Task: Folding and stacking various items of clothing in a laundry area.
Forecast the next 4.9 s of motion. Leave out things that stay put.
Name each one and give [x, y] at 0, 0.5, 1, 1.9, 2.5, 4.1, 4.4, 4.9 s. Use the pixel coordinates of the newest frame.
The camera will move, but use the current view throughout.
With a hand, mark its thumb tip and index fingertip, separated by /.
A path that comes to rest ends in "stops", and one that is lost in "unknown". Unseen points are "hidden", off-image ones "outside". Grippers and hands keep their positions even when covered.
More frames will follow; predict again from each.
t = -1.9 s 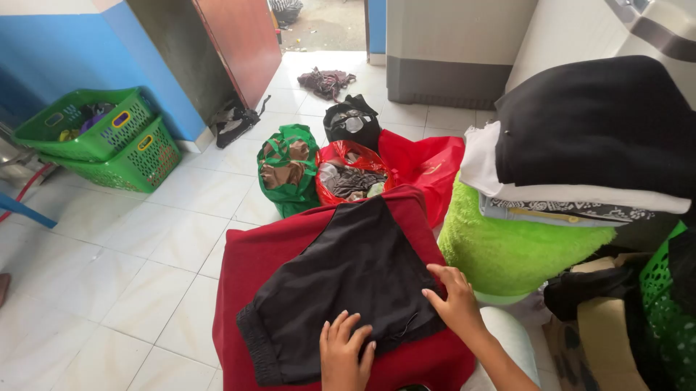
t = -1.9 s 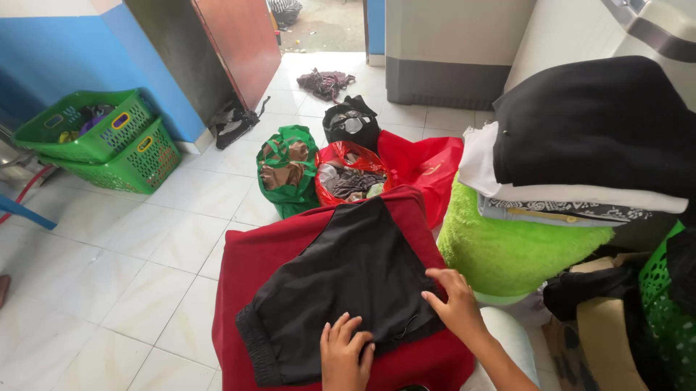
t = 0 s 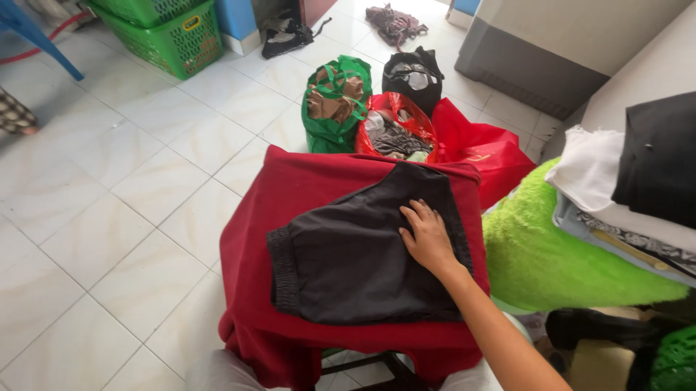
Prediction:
black shorts with elastic waistband: [368, 255] [368, 256] [363, 246] [374, 244] [408, 236] [388, 256] [376, 259] [383, 255]
right hand: [401, 231]/[404, 209] [398, 233]/[400, 210] [391, 206]/[397, 182] [371, 292]/[379, 258] [360, 320]/[373, 286] [447, 259]/[461, 232] [418, 242]/[425, 229] [409, 244]/[410, 223]

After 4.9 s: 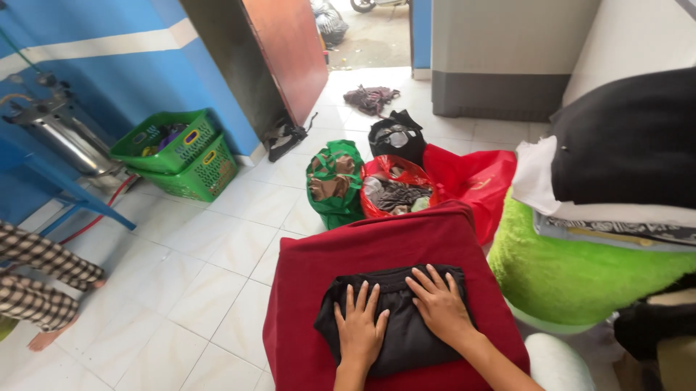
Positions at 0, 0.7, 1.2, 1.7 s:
left hand: [387, 312]/[376, 286] [399, 327]/[385, 297] [341, 338]/[305, 317] [343, 338]/[302, 308]
right hand: [415, 300]/[409, 280] [406, 318]/[399, 290] [424, 307]/[419, 278] [432, 305]/[452, 270]

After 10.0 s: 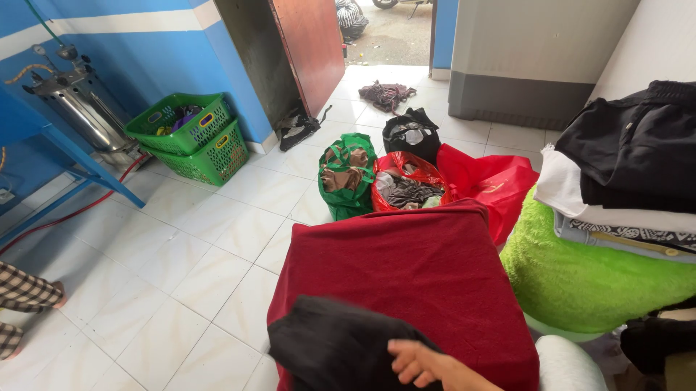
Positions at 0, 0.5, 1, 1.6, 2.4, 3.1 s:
black short-sleeved shirt: hidden [365, 337] [381, 307] [401, 310] [400, 311] [394, 283]
right hand: [400, 353]/[399, 371] [424, 322]/[416, 328] [491, 282]/[492, 276] [570, 297]/[574, 288] [475, 244]/[473, 243] [449, 299]/[443, 270]

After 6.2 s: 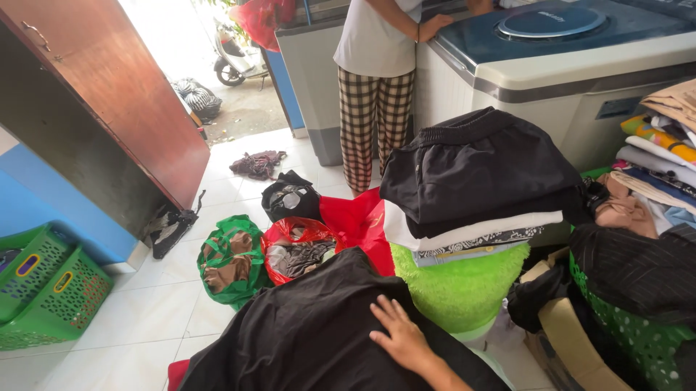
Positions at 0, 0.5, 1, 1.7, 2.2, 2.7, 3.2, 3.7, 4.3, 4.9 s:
black short-sleeved shirt: [326, 337] [318, 344] [302, 365] [308, 362] [315, 363] [310, 361] [315, 369] [313, 360] [323, 356] [311, 365]
right hand: [372, 339]/[373, 307] [383, 282]/[381, 274] [333, 249]/[335, 248] [329, 247]/[331, 236] [269, 348]/[254, 328] [228, 383]/[214, 361] [332, 340]/[326, 312] outside/[303, 388] [337, 379]/[330, 349] [333, 373]/[323, 343]

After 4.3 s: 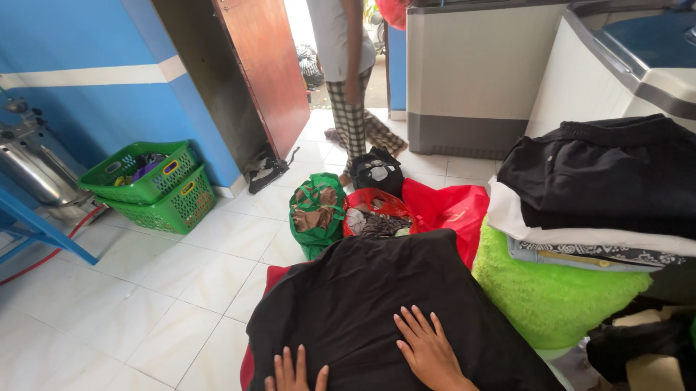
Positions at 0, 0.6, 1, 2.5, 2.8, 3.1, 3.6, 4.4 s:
black short-sleeved shirt: [386, 320] [378, 321] [365, 323] [373, 342] [367, 345] [372, 341] [379, 335] [377, 336]
right hand: [399, 342]/[398, 315] [396, 336]/[394, 307] [394, 334]/[390, 306] [395, 341]/[392, 312] [394, 341]/[391, 313] [388, 340]/[384, 313] [397, 357]/[394, 328] [499, 348]/[510, 331]

